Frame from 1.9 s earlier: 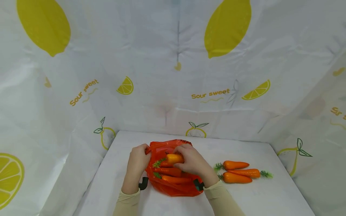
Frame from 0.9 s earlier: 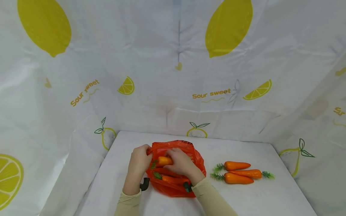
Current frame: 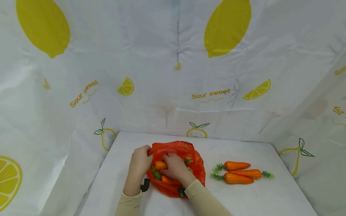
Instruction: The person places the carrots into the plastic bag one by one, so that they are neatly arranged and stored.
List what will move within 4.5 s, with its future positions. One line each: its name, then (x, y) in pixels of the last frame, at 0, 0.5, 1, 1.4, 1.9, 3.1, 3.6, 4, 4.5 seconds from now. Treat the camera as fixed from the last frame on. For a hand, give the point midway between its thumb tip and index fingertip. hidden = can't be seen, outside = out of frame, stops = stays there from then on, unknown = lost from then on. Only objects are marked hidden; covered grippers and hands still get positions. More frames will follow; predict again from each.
right hand: (164, 167) (164, 167) (164, 164) (164, 161) (178, 154) (228, 161) (229, 170) (228, 171) (226, 169)

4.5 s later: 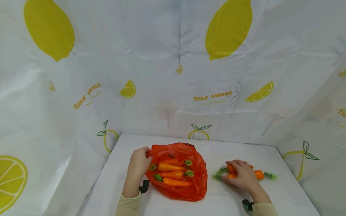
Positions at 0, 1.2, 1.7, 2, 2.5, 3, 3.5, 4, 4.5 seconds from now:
short orange carrot: (236, 168) (237, 169) (239, 168) (239, 166) (238, 163) (229, 159) (203, 154) (186, 153) (178, 155)
thick orange carrot: (236, 177) hidden (238, 185) stops
right hand: (228, 171) (230, 170) (233, 168) (235, 167) (234, 163) (226, 158) (201, 154) (184, 154) (177, 157)

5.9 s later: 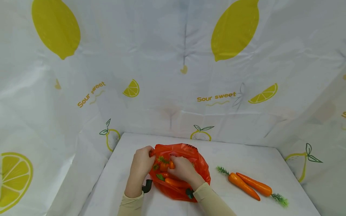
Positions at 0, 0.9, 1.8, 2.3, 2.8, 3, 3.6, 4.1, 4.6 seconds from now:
right hand: (172, 166) (172, 167) (170, 167) (171, 164) (182, 162) (191, 159) (223, 158) (238, 166) (239, 173)

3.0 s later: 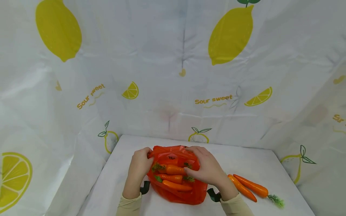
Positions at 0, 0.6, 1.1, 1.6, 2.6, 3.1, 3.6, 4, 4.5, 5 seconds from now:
thick orange carrot: (240, 187) (240, 187) (240, 187) (240, 187) (237, 183) (237, 184) (238, 182) (240, 178) (240, 175) (238, 172)
right hand: (189, 160) (220, 159) (235, 167) (236, 174) (235, 183) (235, 183) (236, 181) (237, 176) (237, 174) (235, 171)

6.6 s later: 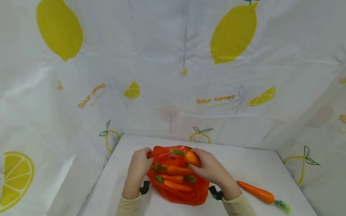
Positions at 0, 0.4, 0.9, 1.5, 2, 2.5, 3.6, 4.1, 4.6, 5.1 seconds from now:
thick orange carrot: (195, 160) (185, 163) (176, 170) (172, 176) (170, 178) (171, 179) (176, 179) stops
right hand: (192, 162) (182, 165) (173, 171) (171, 178) (170, 181) (171, 181) (189, 166) (216, 163) (234, 169) (243, 176)

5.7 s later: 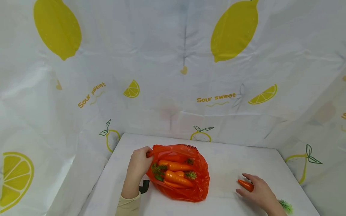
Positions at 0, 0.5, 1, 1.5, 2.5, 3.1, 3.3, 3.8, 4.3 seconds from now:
long slender orange carrot: (254, 190) (258, 191) (257, 191) (257, 190) (246, 177) (227, 167) (219, 165) (199, 165) (187, 166)
right hand: (244, 183) (246, 188) (247, 189) (246, 189) (237, 175) (220, 168) (213, 166) (198, 167) (187, 167)

